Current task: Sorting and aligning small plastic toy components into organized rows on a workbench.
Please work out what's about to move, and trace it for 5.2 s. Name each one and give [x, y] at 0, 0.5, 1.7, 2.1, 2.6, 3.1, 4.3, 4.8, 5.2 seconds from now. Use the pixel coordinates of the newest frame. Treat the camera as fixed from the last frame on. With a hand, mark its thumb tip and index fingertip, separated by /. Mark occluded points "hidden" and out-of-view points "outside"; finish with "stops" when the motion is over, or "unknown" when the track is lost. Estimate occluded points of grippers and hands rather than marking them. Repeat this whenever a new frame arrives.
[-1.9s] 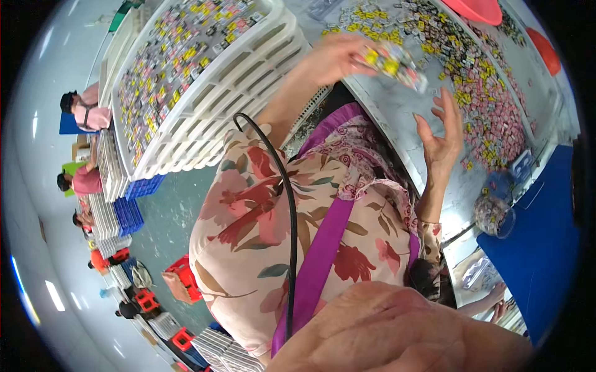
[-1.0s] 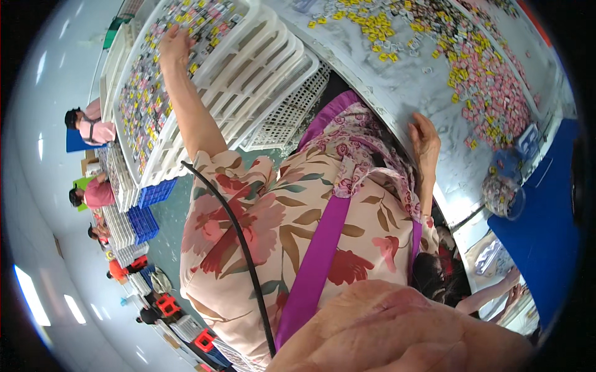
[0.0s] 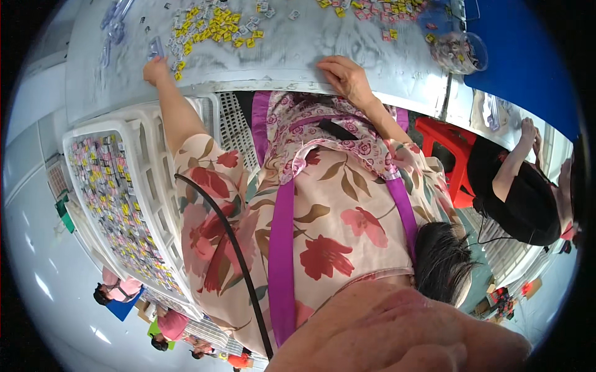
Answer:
clear plastic blister tray: [156, 48] [154, 59] hidden [331, 77] stops
short row of white, pink and yellow tiles: hidden hidden [356, 36] [337, 36] [329, 33] [326, 34] [334, 68] [329, 69] [329, 69]
left hand: [167, 59]/[158, 59] [152, 71]/[153, 76] [286, 21]/[286, 10] [287, 26]/[287, 14] [314, 36]/[312, 22] [310, 37]/[309, 24] [330, 70]/[330, 53] [197, 33]/[172, 39] outside
right hand: [326, 74]/[320, 66] [325, 75]/[318, 67] [342, 37]/[346, 31] [337, 39]/[338, 27] [328, 35]/[332, 31] [321, 35]/[325, 29] [340, 70]/[342, 59] [360, 60]/[362, 50] [361, 62]/[363, 53]

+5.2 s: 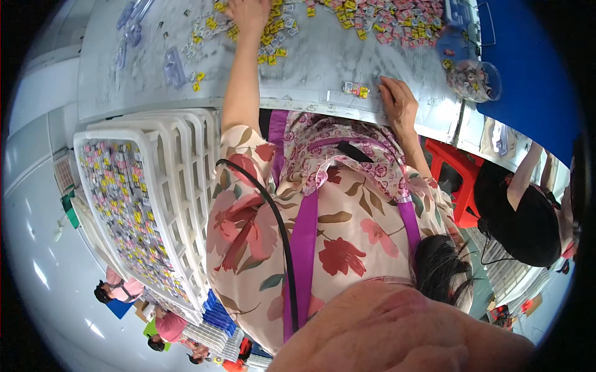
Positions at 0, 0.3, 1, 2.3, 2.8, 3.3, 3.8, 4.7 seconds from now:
left hand: outside outside [290, 22]/[285, 11] [318, 50]/[320, 40] [344, 55]/[341, 44] [312, 48]/[310, 39] [313, 51]/[312, 39] [340, 63]/[336, 51]
right hand: [381, 87]/[383, 78] [381, 86]/[381, 80] [374, 84]/[376, 76] [365, 64]/[362, 55] [365, 68]/[365, 52] [366, 65]/[364, 49] [380, 39]/[379, 31] [368, 70]/[370, 62]

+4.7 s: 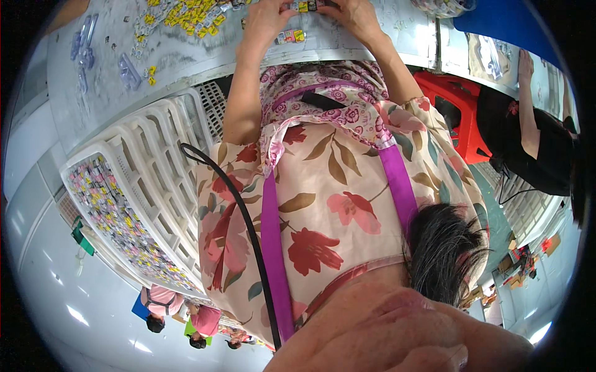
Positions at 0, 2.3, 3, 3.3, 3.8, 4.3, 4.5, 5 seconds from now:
left hand: [291, 12]/[285, 2] [282, 14]/[275, 1] [293, 14]/outside outside outside outside outside [266, 12]/[262, 3]
right hand: [322, 11]/[323, 3] [333, 14]/outside [331, 11]/outside [354, 11]/outside [358, 13]/[357, 3] [351, 6]/outside stops

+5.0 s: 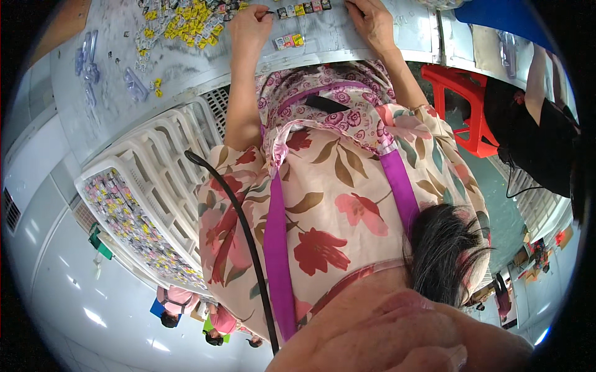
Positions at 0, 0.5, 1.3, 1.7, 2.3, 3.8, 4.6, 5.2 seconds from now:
left hand: [264, 15]/[259, 6] [266, 23]/[263, 8] outside outside outside outside [190, 2]/outside outside

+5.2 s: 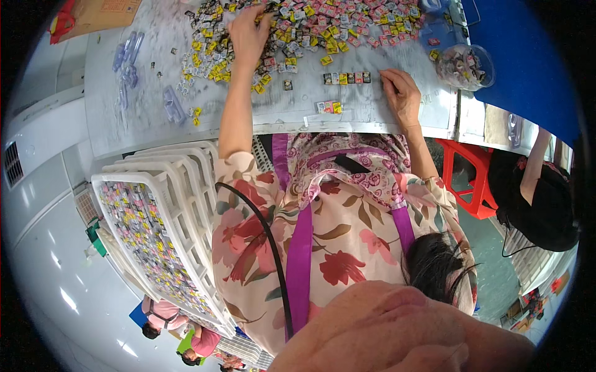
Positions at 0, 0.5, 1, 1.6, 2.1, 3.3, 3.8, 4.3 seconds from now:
long row of black, yellow and pink tiles: [346, 78] [346, 78] [346, 78] [346, 78] [342, 77] [335, 106] [330, 117] [329, 115]
left hand: [274, 15]/[268, 6] outside [262, 1]/outside [308, 75]/[311, 67] [319, 83]/[316, 64] [317, 106]/[315, 94] [314, 119]/[312, 107] [313, 116]/[313, 106]
right hand: [385, 80]/[384, 73] [383, 79]/[382, 72] [381, 77]/[380, 70] [367, 83]/[366, 63] [361, 81]/[357, 64] [349, 104]/[345, 91] [342, 116]/[338, 104] [343, 117]/[338, 106]

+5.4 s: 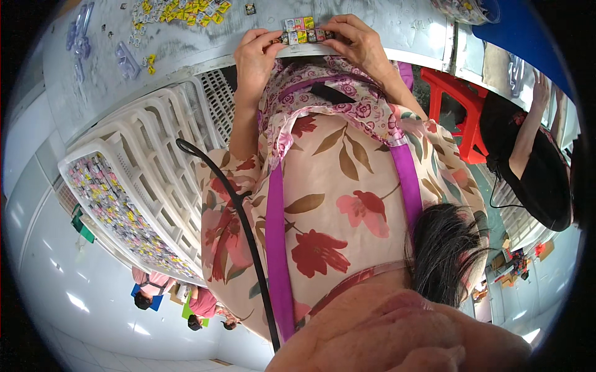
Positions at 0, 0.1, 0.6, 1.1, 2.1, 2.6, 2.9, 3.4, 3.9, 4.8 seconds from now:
clear plastic blister tray: [301, 35] [301, 35] [300, 33] [305, 31] [305, 34] [287, 28] [291, 28] [103, 121] [110, 171] hidden
short row of white, pink and yellow tiles: [299, 24] [299, 24] [296, 22] [302, 19] [303, 23] [283, 17] [279, 20] [93, 125] hidden hidden
long row of black, yellow and pink tiles: [303, 36] [302, 36] [300, 35] [307, 32] [306, 35] [289, 28] [297, 24] [107, 118] [111, 168] hidden
left hand: [281, 44]/[278, 33] [281, 42]/[279, 32] [288, 40]/[285, 32] [308, 37]/[305, 29] [290, 41]/[276, 19] [288, 41]/[270, 8] [271, 26]/outside [108, 155]/[95, 149] [110, 189]/[105, 185] [138, 41]/[131, 47]
right hand: [326, 42]/[323, 26] [326, 40]/[323, 27] [325, 39]/[323, 29] [334, 39]/[333, 24] [329, 45]/[328, 17] [314, 37]/[309, 5] [323, 29]/outside [287, 15]/outside [330, 1]/outside [330, 6]/outside

